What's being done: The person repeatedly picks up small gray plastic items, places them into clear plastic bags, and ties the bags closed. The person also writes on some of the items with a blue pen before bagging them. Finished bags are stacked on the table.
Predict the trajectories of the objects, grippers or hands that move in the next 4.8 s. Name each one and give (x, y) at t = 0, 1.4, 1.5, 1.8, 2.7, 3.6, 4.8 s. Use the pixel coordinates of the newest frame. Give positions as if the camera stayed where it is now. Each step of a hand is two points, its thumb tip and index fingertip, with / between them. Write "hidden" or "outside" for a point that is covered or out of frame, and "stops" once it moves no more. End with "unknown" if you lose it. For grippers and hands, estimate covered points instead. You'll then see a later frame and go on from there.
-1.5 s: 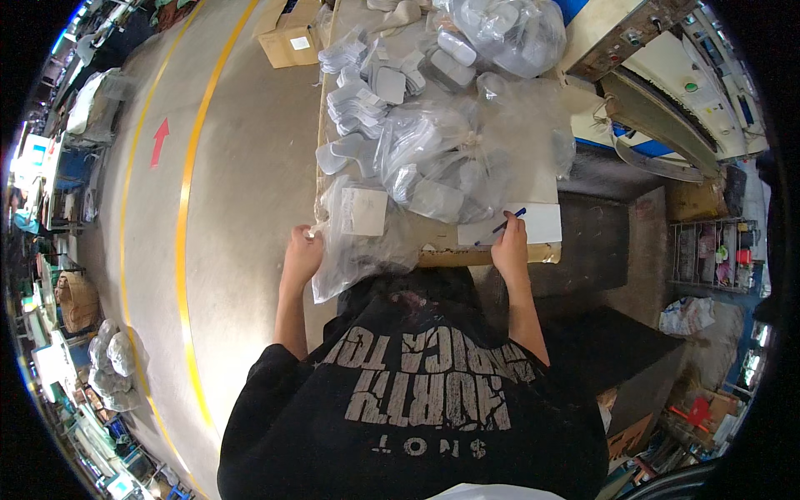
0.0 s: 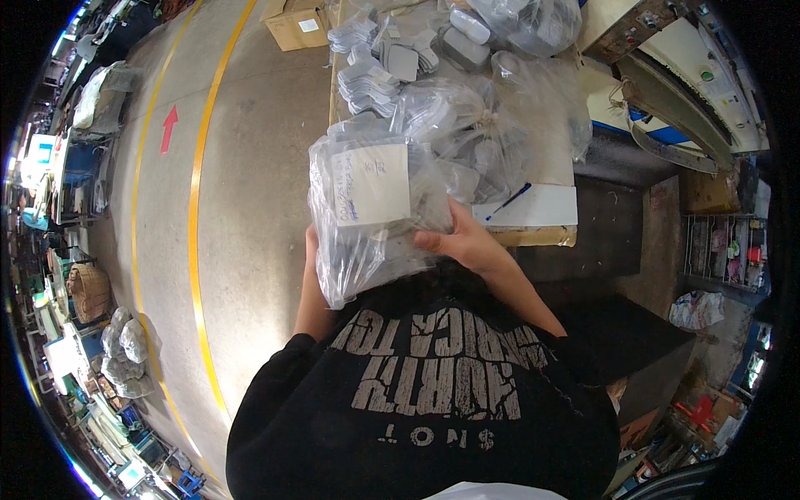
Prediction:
clear plastic bag of gray pieces with paper label: (375, 215) (394, 225) (394, 225) (397, 219) (360, 223) (375, 200) (375, 205)
left hand: (329, 206)/(352, 195) (336, 235)/(368, 202) (336, 232)/(369, 202) (339, 211)/(376, 194) (300, 193)/(324, 181) (388, 208)/(386, 208) (388, 208)/(390, 204)
right hand: (416, 235)/(410, 195) (430, 254)/(426, 215) (431, 252)/(427, 215) (437, 242)/(430, 206) (431, 198)/(419, 197) (400, 215)/(409, 199) (402, 214)/(405, 203)

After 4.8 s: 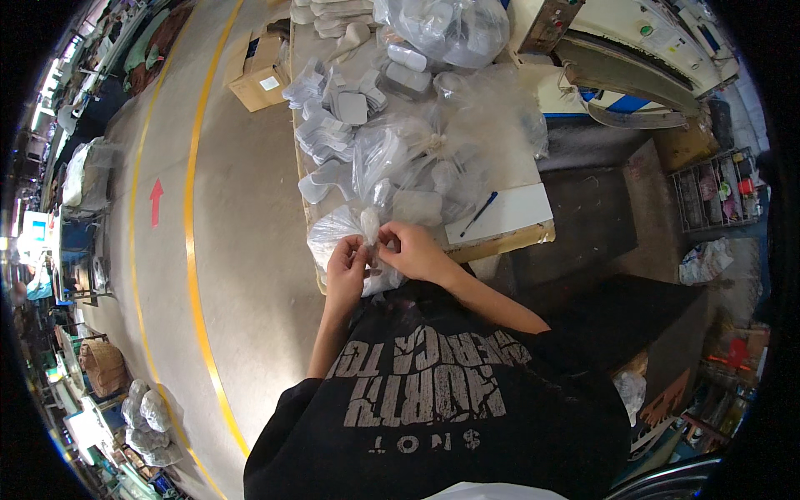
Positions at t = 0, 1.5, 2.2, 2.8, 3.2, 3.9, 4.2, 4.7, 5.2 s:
left hand: (364, 245)/(365, 242) (366, 258)/(364, 249) (355, 255)/(352, 247) (356, 256)/(356, 246) (353, 259)/(354, 250) (361, 259)/(356, 250) stops
right hand: (377, 248)/(379, 238) (374, 246)/(373, 241) (371, 250)/(373, 239) (364, 257)/(370, 247) (366, 255)/(371, 246) (368, 249)/(373, 243) (368, 256)/(375, 248) (371, 250)/(378, 239) (372, 247)/(378, 238)

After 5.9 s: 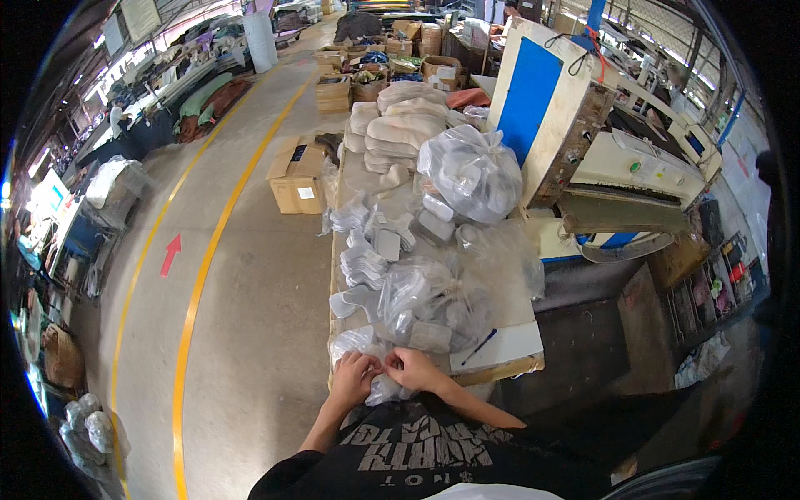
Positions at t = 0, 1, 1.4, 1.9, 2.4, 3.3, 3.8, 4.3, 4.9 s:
left hand: (379, 371)/(376, 366) (379, 364)/(376, 359) (381, 368)/(376, 364) (384, 365)/(375, 355) (376, 363)/(371, 358) (367, 354)/(363, 342) (381, 361)/(378, 355) stops
right hand: (384, 369)/(388, 362) (388, 361)/(390, 353) (388, 355)/(392, 349) (384, 353)/(386, 351) (392, 347)/(394, 341) (393, 357)/(395, 342) (393, 350)/(395, 345) (387, 360)/(397, 351) (388, 360)/(391, 355)

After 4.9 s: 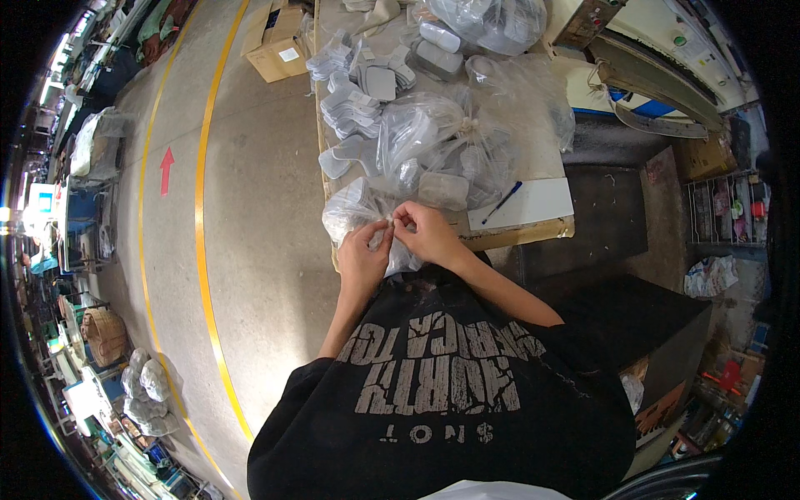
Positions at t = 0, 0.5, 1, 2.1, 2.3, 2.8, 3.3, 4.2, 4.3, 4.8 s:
clear plastic bag of gray pieces with paper label: (369, 222) (373, 227) (376, 238) (371, 227) (383, 219) (401, 186) (384, 202) (382, 224) (374, 220) (386, 227)
left hand: (387, 231)/(383, 226) (373, 262)/(384, 252) (372, 234)/(369, 216) (358, 453)/(362, 481) (457, 364)/(465, 372) (467, 342)/(451, 345) outside (371, 273)/(375, 263) (389, 255)/(391, 241) (373, 276)/(357, 288)
right hand: (394, 224)/(398, 218) (397, 221)/(401, 211) (394, 236)/(389, 208) (405, 247)/(409, 246) (400, 254)/(404, 254) (392, 259)/(392, 257) (398, 270)/(406, 271) (432, 233)/(437, 226) (406, 232)/(404, 222) (452, 233)/(433, 215)

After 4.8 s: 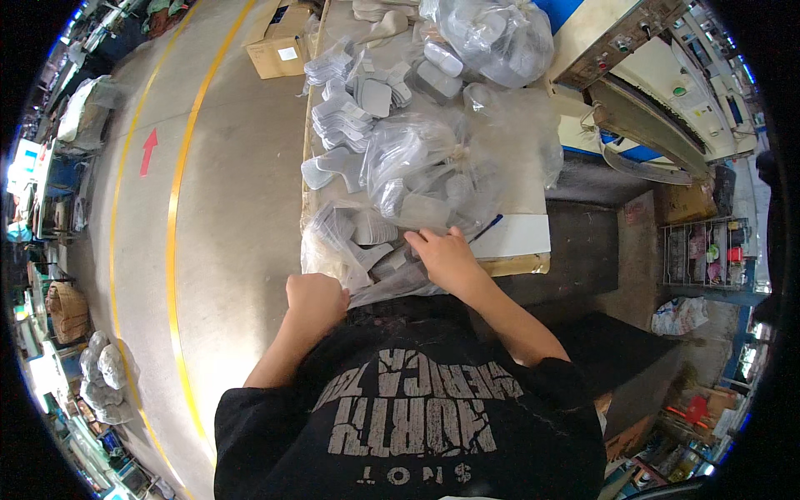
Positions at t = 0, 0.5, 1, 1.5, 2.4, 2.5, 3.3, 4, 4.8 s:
clear plastic bag of gray pieces with paper label: (369, 252) (357, 252) stops
stack of gray T-shaped pieces: (368, 256) (368, 256) (364, 259) (343, 262) (318, 248) (322, 250) (402, 207) (302, 234) (283, 254)
stack of gray T-shaped pieces: (398, 265) (398, 265) (391, 273) (402, 263) (421, 219) (410, 220) (407, 233) (305, 256) (288, 263)
clear plastic bag: hidden hidden hidden hidden hidden hidden hidden (388, 252) (367, 258)
left hand: (343, 294)/(326, 305) (350, 285)/(331, 286) (359, 265)/(339, 250) (355, 278)/(333, 242) (338, 277)/(303, 213) (344, 277)/(304, 211) (302, 251)/(265, 210) (287, 262)/(294, 221) (278, 273)/(278, 237)
right hand: (427, 259)/(410, 239) (430, 260)/(411, 242) (423, 269)/(401, 256) (432, 273)/(413, 241) (423, 232)/(409, 212) (411, 241)/(399, 219) (396, 258)/(402, 220) (390, 244)/(388, 248) (376, 234)/(375, 226)

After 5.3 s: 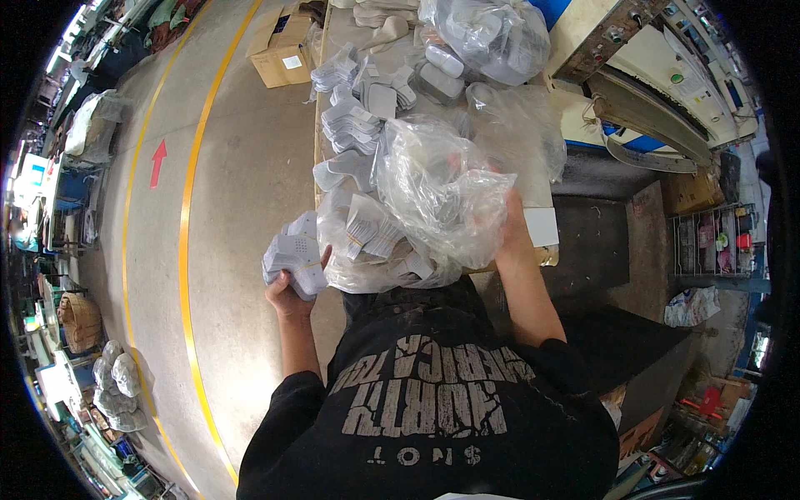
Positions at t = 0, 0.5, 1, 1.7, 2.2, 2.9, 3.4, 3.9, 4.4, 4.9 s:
stack of gray T-shaped pieces: (295, 252) (307, 246) (292, 234) (395, 259) (392, 246) (373, 272) (361, 287) (348, 286) (349, 282) (343, 276)
stack of gray T-shaped pieces: (299, 261) (312, 256) (292, 248) (391, 275) (399, 256) (384, 279) (373, 291) (360, 292) (367, 287) (360, 283)
clear plastic bag: (446, 194) (386, 224) (383, 203) (426, 232) (414, 246) (373, 264) (366, 285) (367, 285) (367, 280) (355, 277)
left hand: (283, 275)/(290, 236) (293, 246)/(317, 211) (272, 276)/(288, 191) (367, 281)/(377, 247) (392, 252)/(387, 235) (366, 273)/(331, 234) (321, 290)/(311, 267) (315, 293)/(308, 293) (301, 279)/(304, 284) (295, 276)/(296, 272)
right hand: (484, 166)/(460, 151) (418, 207)/(411, 207) (414, 241)/(431, 220) (450, 212)/(432, 207) (445, 242)/(445, 216) (417, 281)/(408, 281) (408, 280)/(402, 281) (418, 264)/(416, 257) (418, 271)/(416, 254) (429, 241)/(432, 233)

